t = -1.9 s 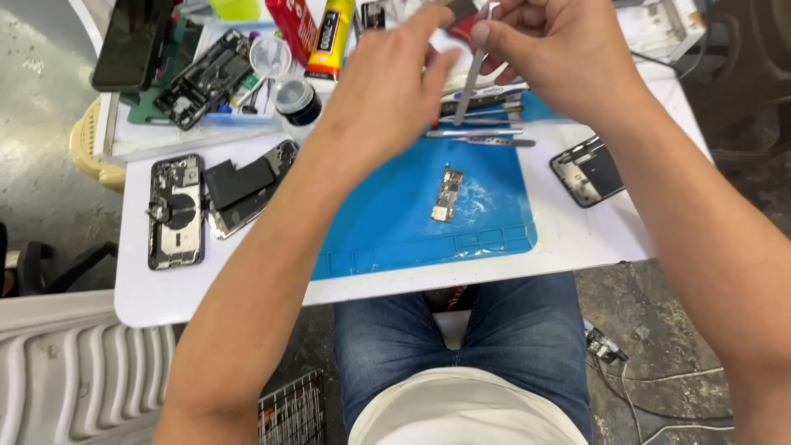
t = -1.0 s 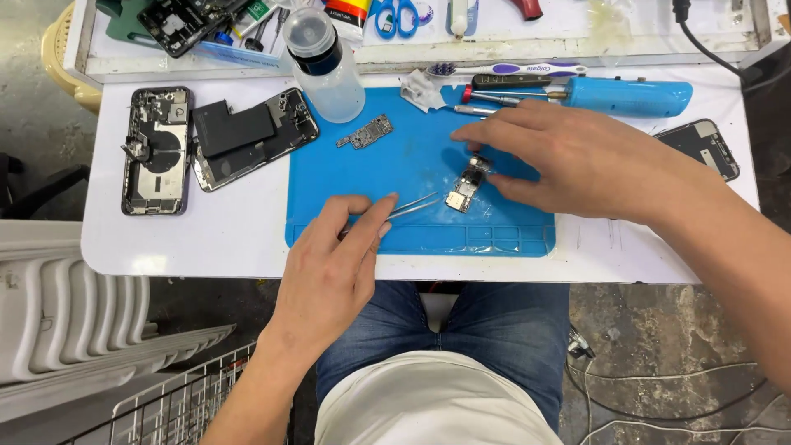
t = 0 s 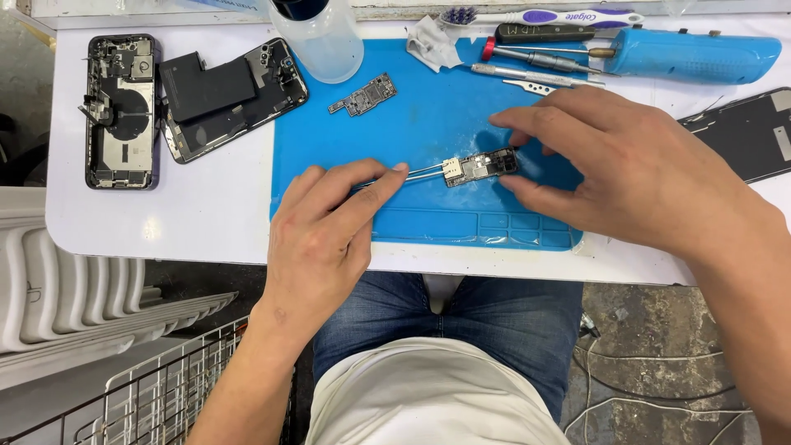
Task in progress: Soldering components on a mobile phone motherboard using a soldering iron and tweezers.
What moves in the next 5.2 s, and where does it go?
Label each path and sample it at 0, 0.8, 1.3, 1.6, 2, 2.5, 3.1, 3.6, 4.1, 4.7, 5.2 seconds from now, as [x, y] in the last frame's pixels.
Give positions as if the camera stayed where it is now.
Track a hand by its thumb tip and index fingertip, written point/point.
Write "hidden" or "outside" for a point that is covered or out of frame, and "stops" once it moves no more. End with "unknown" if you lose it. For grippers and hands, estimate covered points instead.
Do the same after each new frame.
phone motherboard with silver SIM slot: [480, 166] [473, 166] [459, 171] [462, 167] [467, 159] stops
dark gray corded soldering iron: hidden hidden hidden [661, 262] [557, 283] [562, 282] [556, 283] [564, 279] [558, 277] [562, 281] [537, 290]
right hand: [512, 189]/[498, 120] outside unknown

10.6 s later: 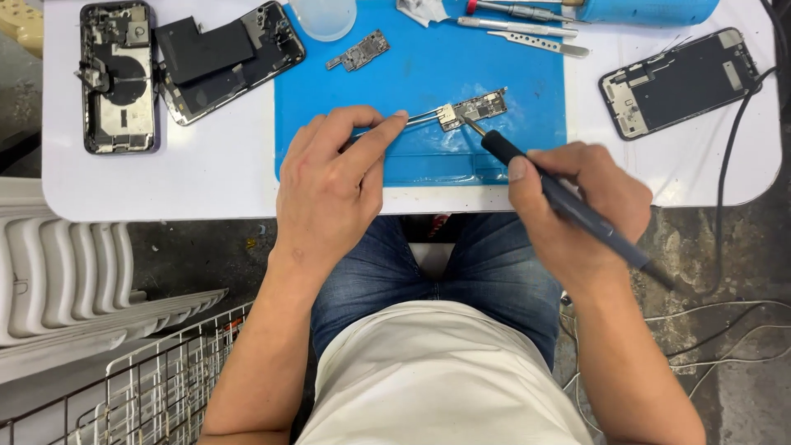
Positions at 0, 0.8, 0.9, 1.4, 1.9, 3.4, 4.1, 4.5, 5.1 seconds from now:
dark gray corded soldering iron: [559, 195] [548, 196] [549, 197] [543, 195] [544, 194] [538, 187] [531, 186] [539, 187] [545, 189]
left hand: [371, 136]/[401, 120] [372, 135]/[404, 118] [372, 134]/[404, 118] [370, 134]/[405, 118] [370, 133]/[404, 117] [371, 130]/[404, 116] [371, 131]/[403, 117] [382, 124]/[409, 116] [375, 128]/[406, 118]
right hand: [520, 166]/[537, 166] [512, 169]/[525, 166] [513, 170]/[527, 168] [508, 165]/[520, 164] [509, 163]/[521, 164] [503, 159]/[515, 160] [503, 156]/[513, 160] [511, 148]/[522, 157] [515, 149]/[528, 161]

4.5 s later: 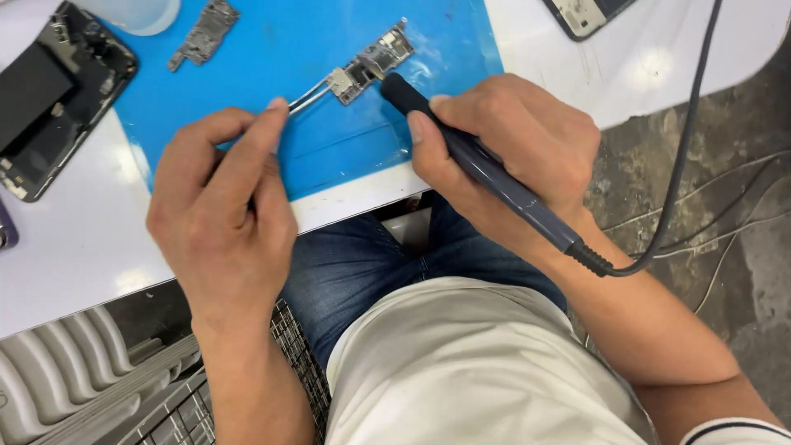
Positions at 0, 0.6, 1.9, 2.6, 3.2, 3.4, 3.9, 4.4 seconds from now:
dark gray corded soldering iron: [471, 155] [479, 154] [479, 155] [488, 149] [490, 145] [490, 144] [484, 149] [478, 151]
right hand: [419, 114]/[438, 121] [427, 112]/[449, 123] [430, 111]/[448, 124] [440, 102]/[456, 118] [443, 104]/[458, 116] [444, 103]/[459, 116] [438, 104]/[453, 116] [432, 104]/[450, 117]

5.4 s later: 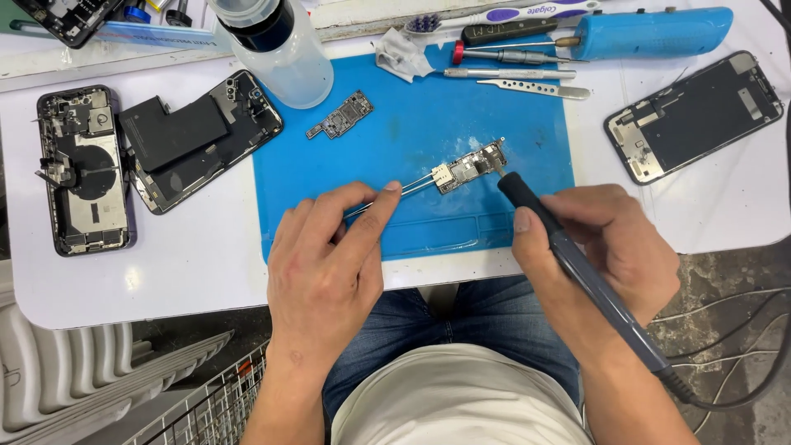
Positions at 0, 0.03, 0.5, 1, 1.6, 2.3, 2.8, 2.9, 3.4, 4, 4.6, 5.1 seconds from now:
dark gray corded soldering iron: [572, 260] [569, 262] [560, 265] [558, 267] [557, 266] [577, 262] [567, 261] [567, 261] [577, 263] [653, 204] stops
right hand: [527, 210]/[555, 205] [525, 212]/[549, 212] [512, 212]/[535, 218] [507, 218]/[530, 219] [507, 217]/[531, 218] [535, 207]/[553, 216] [524, 208]/[547, 215] [521, 211]/[542, 216] [536, 207]/[556, 213] [578, 153]/[592, 175] stops

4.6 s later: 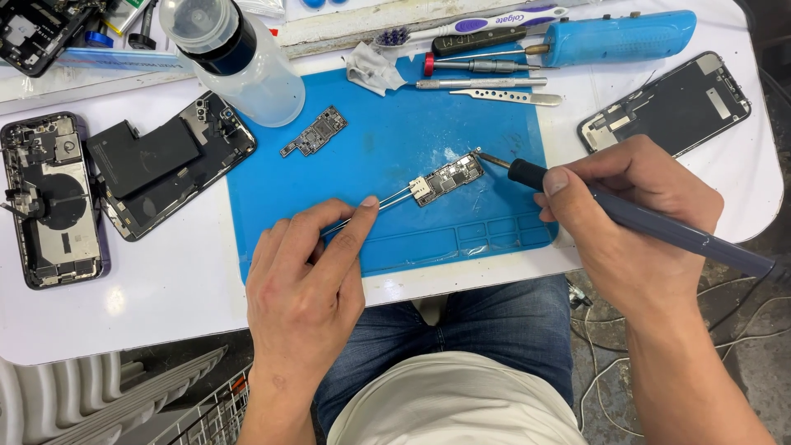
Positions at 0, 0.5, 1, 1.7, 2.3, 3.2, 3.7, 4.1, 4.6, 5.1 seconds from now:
dark gray corded soldering iron: [625, 211] [625, 211] [622, 212] [588, 252] [560, 262] [640, 207] [640, 185] stops
right hand: [553, 164]/[565, 184] [552, 163]/[562, 182] [552, 165]/[565, 180] [532, 199]/[548, 200] [512, 212]/[530, 214] [569, 165]/[580, 184] [563, 149]/[576, 171] stops

